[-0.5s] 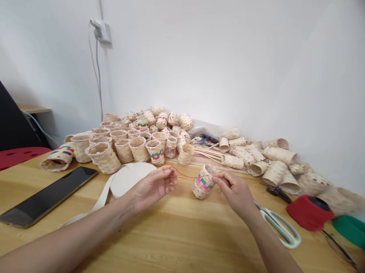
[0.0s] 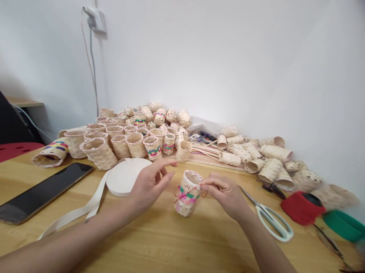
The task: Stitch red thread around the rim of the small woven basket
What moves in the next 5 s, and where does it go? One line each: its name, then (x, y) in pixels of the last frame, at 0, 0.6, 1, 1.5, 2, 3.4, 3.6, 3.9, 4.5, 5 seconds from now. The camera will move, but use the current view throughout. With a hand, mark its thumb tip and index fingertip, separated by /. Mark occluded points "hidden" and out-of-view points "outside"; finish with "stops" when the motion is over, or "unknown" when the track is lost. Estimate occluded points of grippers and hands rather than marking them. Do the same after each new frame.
small woven basket with green and pink bands: (188, 193) (181, 202) (182, 232) (178, 238) (177, 240) (162, 174) (167, 179) (164, 176) (160, 168) (175, 193)
length of red thread: (191, 190) (191, 197) (203, 189) (209, 191) (218, 189) hidden hidden (211, 182) (281, 192) (193, 198)
left hand: (173, 175)/(177, 167) (187, 201)/(191, 207) (191, 219)/(190, 232) (189, 220)/(188, 233) (184, 218)/(183, 229) (165, 162)/(172, 159) (168, 168)/(175, 166) (166, 166)/(171, 163) (160, 157)/(162, 155) (179, 183)/(186, 182)
right hand: (201, 185)/(198, 189) (195, 193)/(195, 200) (214, 173)/(215, 179) (224, 175)/(225, 177) (233, 174)/(234, 177) unknown

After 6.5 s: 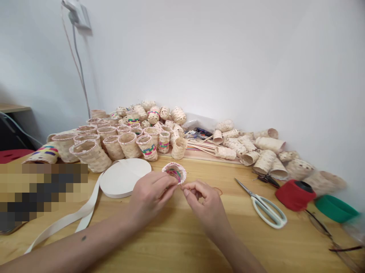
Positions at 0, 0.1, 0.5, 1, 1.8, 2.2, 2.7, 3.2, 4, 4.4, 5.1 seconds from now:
small woven basket with green and pink bands: (174, 175) (174, 175) (176, 178) (174, 174) (186, 197) (166, 241) (167, 236) (168, 240) (171, 215) (179, 185) (179, 187)
length of red thread: (216, 190) (216, 190) (214, 190) (216, 190) (202, 181) (198, 196) (197, 215) (201, 194) (182, 188) (182, 183) (179, 178)
left hand: (176, 185)/(177, 187) (175, 185)/(177, 187) (177, 189)/(180, 192) (175, 186)/(179, 186) (186, 209)/(190, 212) (176, 216)/(177, 219) (173, 208)/(174, 210) (175, 208)/(177, 209) (176, 192)/(178, 196) (178, 183)/(177, 187) (173, 176)/(169, 186)
right hand: (186, 191)/(181, 194) (185, 191)/(180, 194) (182, 190)/(182, 197) (183, 190)/(189, 188) (206, 164)/(203, 172) (215, 154)/(218, 160) (185, 205)/(181, 203) (202, 175)/(205, 182) (184, 196)/(182, 191) (184, 187)/(185, 192) (187, 181)/(187, 189)

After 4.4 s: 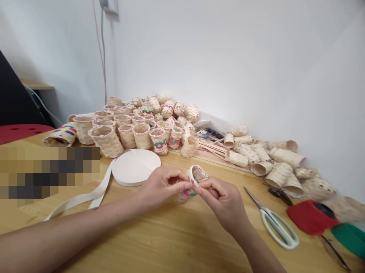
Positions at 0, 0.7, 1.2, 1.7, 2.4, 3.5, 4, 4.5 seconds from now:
small woven basket with green and pink bands: (191, 185) (190, 186) (188, 189) (190, 184) (189, 189) (197, 193) (199, 190) (207, 202)
length of red thread: (194, 183) (192, 178) (196, 180) (194, 177) (195, 174) (200, 181) (212, 176) (214, 183)
left hand: (191, 182)/(189, 187) (186, 175)/(181, 184) (192, 181)/(188, 183) (188, 179)/(183, 186) (187, 172)/(181, 180) (187, 180)/(185, 193) (185, 182)/(193, 191) (188, 179)/(190, 174)
right hand: (196, 188)/(196, 193) (200, 182)/(198, 190) (196, 186)/(195, 191) (200, 182)/(201, 191) (204, 178)/(200, 176) (211, 176)/(214, 186) (220, 170)/(218, 179) (222, 172)/(220, 181)

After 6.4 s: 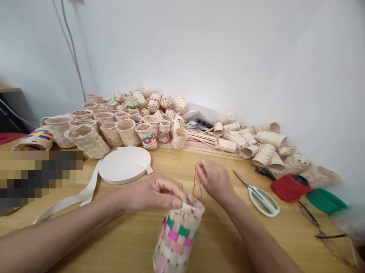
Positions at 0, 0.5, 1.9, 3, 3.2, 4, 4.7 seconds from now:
small woven basket with green and pink bands: (177, 239) (175, 233) (171, 180) (174, 161) (174, 161) (175, 176) (178, 184)
length of red thread: (197, 184) (198, 182) (185, 213) (189, 198) (189, 198) (190, 197) (196, 193)
left hand: (187, 203)/(187, 209) (184, 204)/(185, 210) (173, 164)/(175, 164) (174, 172)/(178, 172) (175, 172)/(177, 172) (177, 170)/(178, 174) (177, 169)/(182, 172)
right hand: (198, 166)/(200, 172) (202, 162)/(204, 169) (190, 170)/(185, 163) (190, 169)/(189, 172) (190, 168)/(185, 167) (188, 171)/(187, 177) (192, 169)/(189, 172)

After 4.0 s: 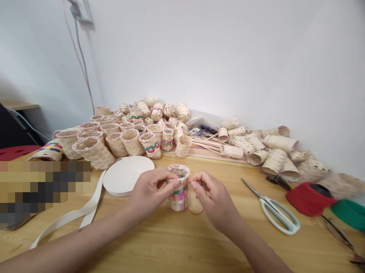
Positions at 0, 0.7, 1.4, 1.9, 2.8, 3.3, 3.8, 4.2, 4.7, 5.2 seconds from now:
small woven basket with green and pink bands: (179, 188) (182, 197) (182, 198) (181, 201) (181, 198) (180, 200) (179, 199) (179, 200) (180, 200) (179, 184)
length of red thread: (195, 212) (201, 208) (203, 208) (202, 209) (200, 203) (198, 203) (198, 203) (199, 203) (198, 203) (184, 194)
left hand: (180, 182)/(182, 186) (180, 181)/(186, 184) (180, 182)/(185, 187) (181, 185)/(186, 190) (182, 186)/(181, 195) (179, 186)/(179, 195) (181, 184)/(179, 194) (181, 185)/(180, 195) (185, 184)/(184, 195) (178, 177)/(187, 177)

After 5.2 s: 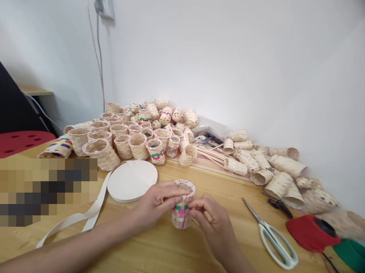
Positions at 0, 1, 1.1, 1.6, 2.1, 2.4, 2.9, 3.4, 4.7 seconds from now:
small woven basket with green and pink bands: (182, 205) (183, 201) (183, 202) (185, 196) (182, 187) (178, 193) (176, 216) (177, 233) (182, 194)
length of red thread: (185, 215) (186, 210) (186, 211) (186, 211) (186, 209) (188, 207) (193, 213) (198, 220) (194, 204)
left hand: (183, 197)/(190, 197) (183, 197)/(191, 197) (183, 197)/(191, 197) (182, 203)/(192, 200) (180, 199)/(189, 196) (180, 193)/(185, 192) (185, 205)/(190, 208) (187, 221)/(191, 228) (185, 207)/(185, 208)
right hand: (192, 208)/(190, 211) (187, 208)/(186, 216) (187, 210)/(187, 220) (189, 215)/(190, 225) (191, 213)/(193, 220) (191, 210)/(191, 215) (205, 207)/(202, 210) (205, 204)/(203, 214) (205, 223)/(203, 229)

